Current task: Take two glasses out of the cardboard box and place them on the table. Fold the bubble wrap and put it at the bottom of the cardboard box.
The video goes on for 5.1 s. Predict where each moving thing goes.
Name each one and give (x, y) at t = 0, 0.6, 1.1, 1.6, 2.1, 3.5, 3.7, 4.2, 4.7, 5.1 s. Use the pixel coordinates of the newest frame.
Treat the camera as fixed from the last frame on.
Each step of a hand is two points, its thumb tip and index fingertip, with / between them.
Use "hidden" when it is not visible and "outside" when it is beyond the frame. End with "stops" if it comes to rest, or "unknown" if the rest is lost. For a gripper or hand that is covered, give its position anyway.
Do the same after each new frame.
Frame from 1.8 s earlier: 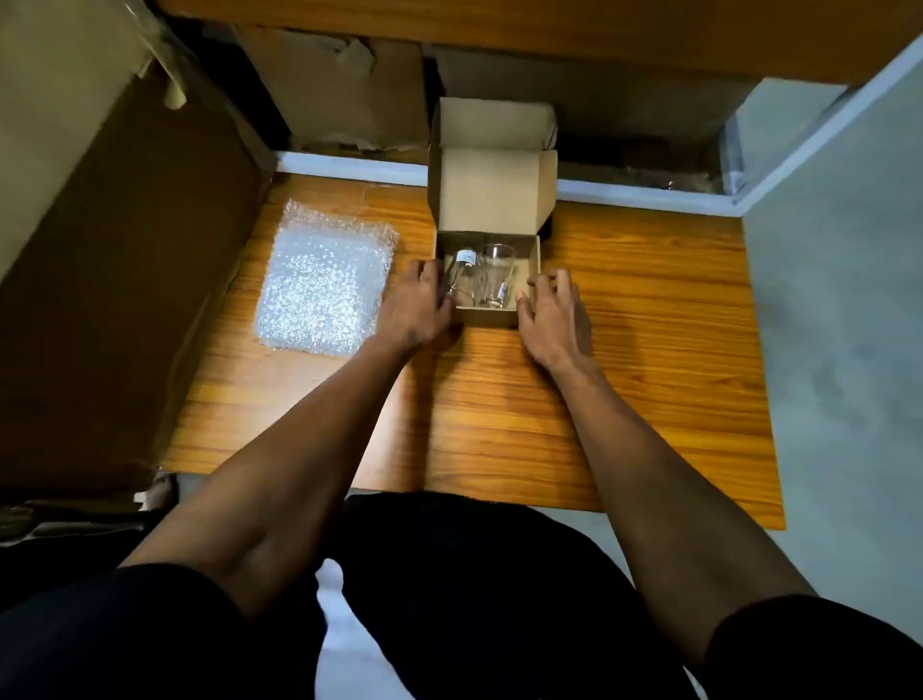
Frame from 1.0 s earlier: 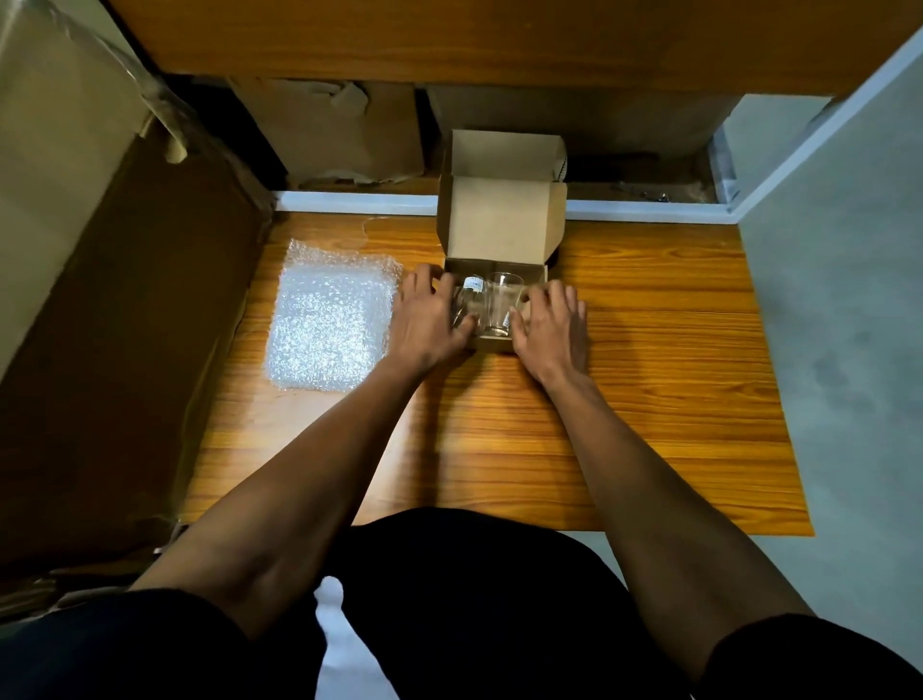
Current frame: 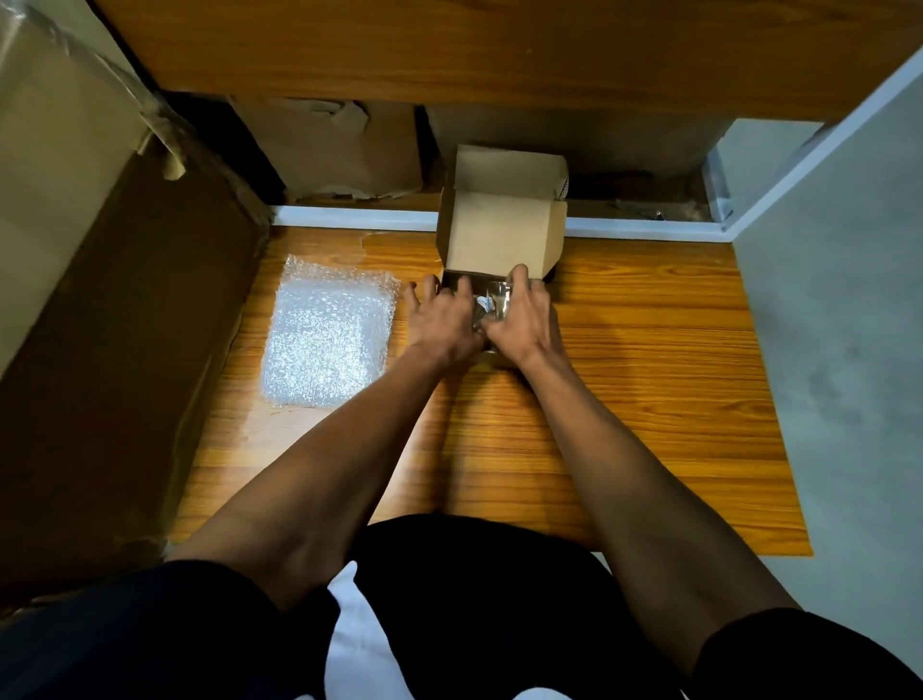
clear drinking glass: (482, 307) (555, 299) (623, 340) (616, 331) (609, 322) stops
clear drinking glass: (502, 300) (598, 312) (650, 359) (663, 340) stops
bubble wrap sheet: (329, 333) (329, 333) (329, 333) (329, 333) (329, 333) (329, 333) (341, 330) (343, 328) (350, 313) (383, 292)
left hand: (486, 330)/(461, 293) (555, 327)/(564, 262) (613, 363)/(637, 301) (611, 348)/(640, 286) (595, 345)/(601, 301) (328, 337)/(297, 311) (320, 333)/(296, 313) (316, 325)/(298, 311) (307, 308)/(291, 290) (335, 283)/(336, 286)
right hand: (486, 323)/(510, 281) (576, 337)/(607, 287) (632, 373)/(669, 314) (652, 349)/(678, 303) (623, 350)/(634, 313) (382, 342)/(381, 311) (371, 336)/(390, 290) (389, 315)/(392, 299) (374, 280)/(375, 290) (429, 263)/(427, 272)

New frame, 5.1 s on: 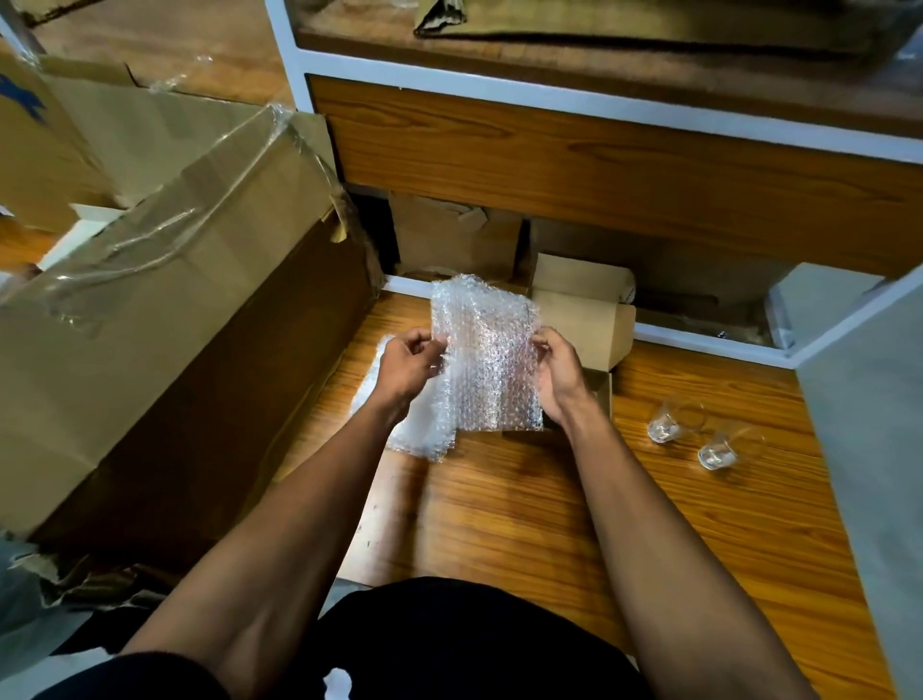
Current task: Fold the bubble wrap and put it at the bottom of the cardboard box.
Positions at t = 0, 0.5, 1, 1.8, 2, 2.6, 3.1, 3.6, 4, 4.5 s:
bubble wrap sheet: (487, 355) (528, 369) (555, 374) (576, 397) (570, 396) (566, 401) stops
left hand: (445, 341)/(444, 344) (474, 336)/(471, 317) (512, 365)/(512, 343) (529, 369)/(521, 354) (525, 369)/(516, 353) (529, 371)/(524, 370) (555, 400)/(548, 386) (548, 416)/(543, 399) (561, 407)/(544, 403) (558, 410)/(543, 396)
right hand: (532, 338)/(531, 343) (579, 360)/(596, 335) (590, 378)/(597, 356) (622, 379)/(633, 366) (618, 390)/(618, 373) (617, 406)/(606, 393) (590, 413)/(581, 393) (584, 421)/(575, 395) (565, 414)/(570, 398) (564, 412)/(577, 388)

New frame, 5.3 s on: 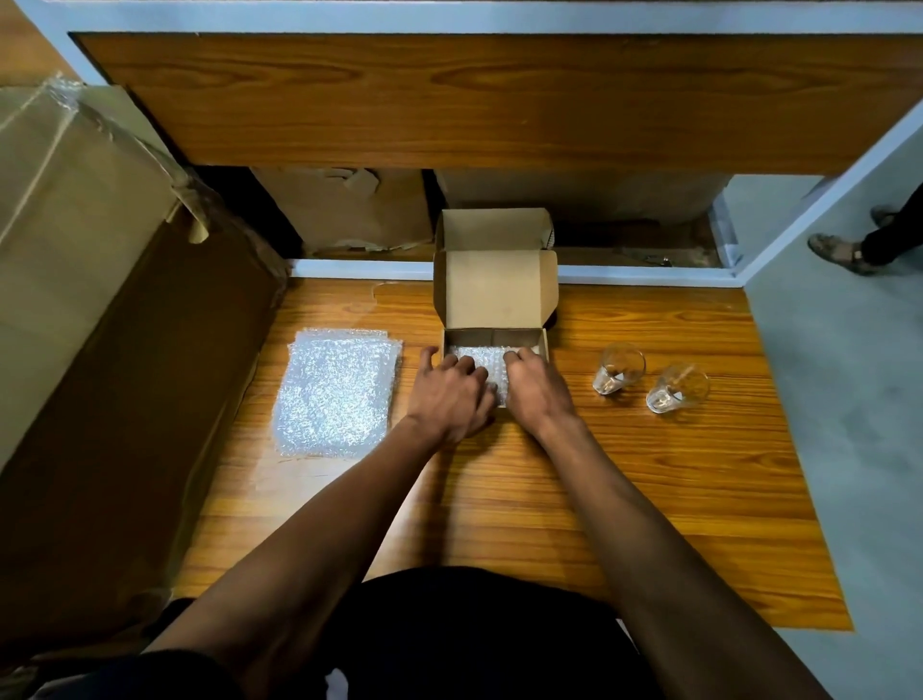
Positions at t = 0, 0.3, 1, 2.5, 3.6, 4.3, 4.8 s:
left hand: (493, 384)/(474, 387) (490, 386)/(471, 392) (479, 389)/(470, 375) (486, 388)/(476, 373) (346, 380)/(335, 354) (340, 376)/(335, 352) (344, 350)/(333, 334)
right hand: (514, 380)/(512, 360) (504, 380)/(504, 372) (526, 380)/(513, 365) (489, 399)/(498, 367) (371, 358)/(386, 325) (384, 349)/(377, 348) (405, 323)/(402, 334)

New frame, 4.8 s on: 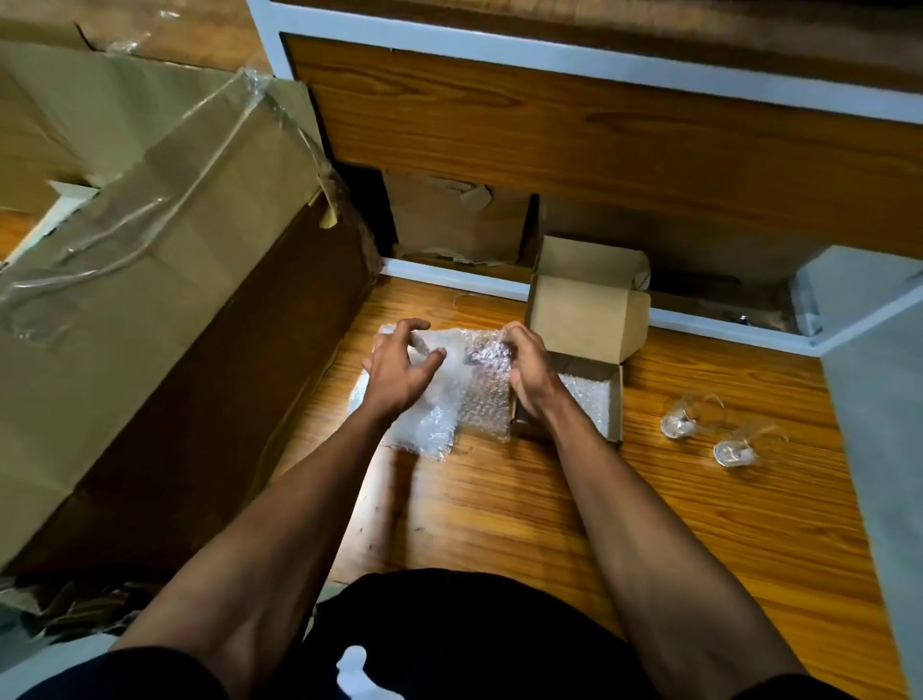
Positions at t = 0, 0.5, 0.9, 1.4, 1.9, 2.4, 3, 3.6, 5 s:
bubble wrap sheet: (466, 378) (534, 371) (583, 389) (622, 407) (613, 434) (613, 443) (612, 426) (608, 422) (632, 399)
left hand: (441, 350)/(430, 334) (494, 337)/(485, 337) (531, 369)/(528, 367) (562, 381)/(562, 366) (536, 393)/(564, 395) (591, 410)/(591, 367) (577, 397)/(585, 385) (586, 404)/(592, 383) (610, 407)/(601, 375)
right hand: (504, 334)/(504, 344) (544, 366)/(547, 356) (597, 377)/(595, 367) (619, 412)/(629, 382) (650, 416)/(626, 411) (617, 418)/(625, 373) (602, 417)/(606, 392) (617, 401)/(615, 392) (636, 399)/(629, 383)

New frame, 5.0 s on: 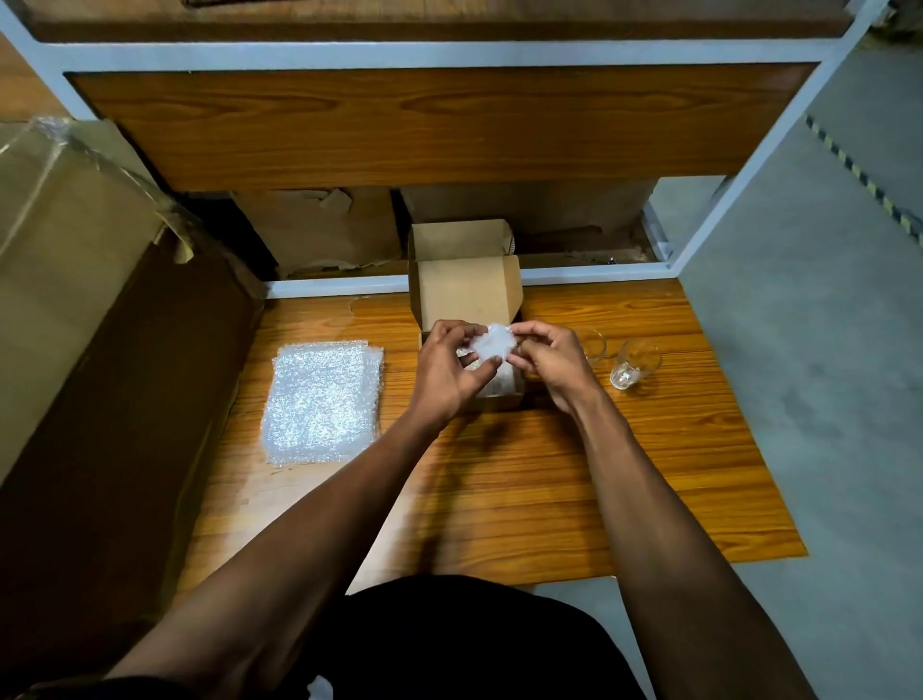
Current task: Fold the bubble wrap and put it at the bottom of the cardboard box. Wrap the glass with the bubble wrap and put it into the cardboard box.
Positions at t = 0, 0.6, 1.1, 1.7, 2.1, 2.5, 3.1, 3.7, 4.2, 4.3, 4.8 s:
clear drinking glass: (591, 348) (591, 348) (580, 350) (566, 372) (561, 398) stops
bubble wrap sheet: (493, 343) (498, 351) (516, 356) (513, 353) (526, 374) (533, 380) (560, 394) stops
left hand: (497, 361)/(483, 335) (511, 366)/(503, 329) (519, 358)/(515, 344) (512, 353)/(507, 340) (524, 377)/(522, 361) (534, 383)/(533, 368) (559, 392)/(567, 379) (577, 402)/(569, 384) (568, 417)/(552, 407) (569, 415)/(553, 412) (582, 412)/(562, 403)
right hand: (518, 348)/(508, 336) (511, 353)/(512, 339) (562, 363)/(592, 318) (555, 383)/(578, 347) (536, 417)/(581, 365) (543, 403)/(581, 357) (552, 410)/(578, 358) (564, 405)/(575, 361) stops

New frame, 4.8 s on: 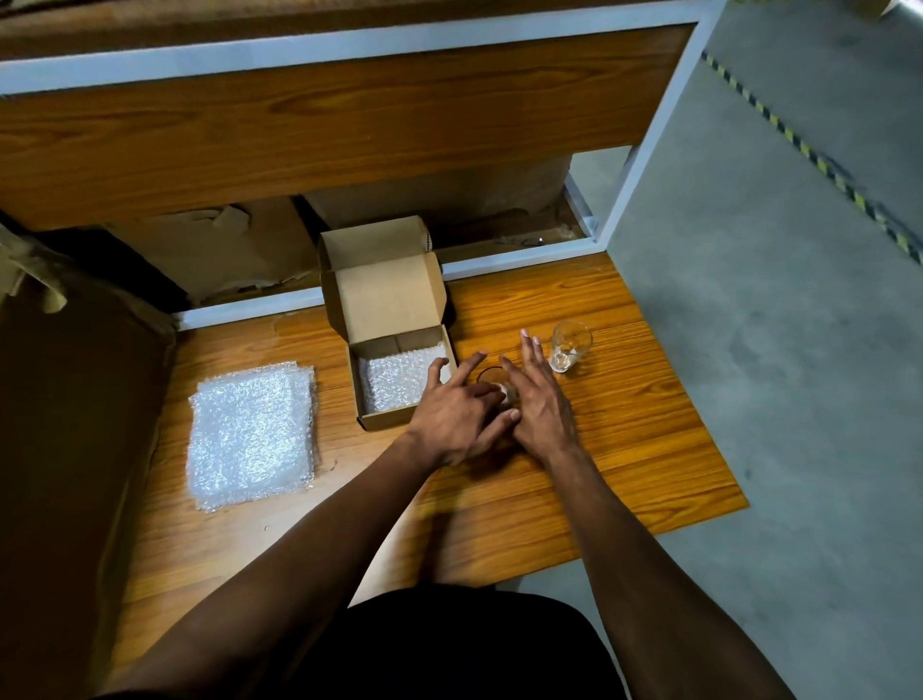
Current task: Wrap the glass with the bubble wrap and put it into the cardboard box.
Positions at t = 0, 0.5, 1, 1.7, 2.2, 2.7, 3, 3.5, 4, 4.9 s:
bubble wrap sheet: (251, 434) (251, 434) (251, 434) (251, 434) (251, 434) (251, 434) (251, 434) (262, 430) (257, 416) (353, 325)
left hand: (513, 408)/(499, 399) (518, 401)/(499, 399) (521, 397)/(493, 408) (515, 401)/(499, 400) (513, 397)/(488, 410) (364, 366)/(365, 369) (278, 410)/(255, 382) (246, 398)/(240, 384) (236, 376)/(230, 379) (323, 332)/(312, 322)
right hand: (504, 405)/(505, 351) (498, 404)/(504, 352) (497, 400)/(505, 351) (496, 403)/(504, 348) (504, 404)/(504, 348) (417, 366)/(424, 357) (315, 401)/(307, 387) (276, 390)/(272, 363) (256, 361)/(258, 358) (370, 341)/(394, 308)

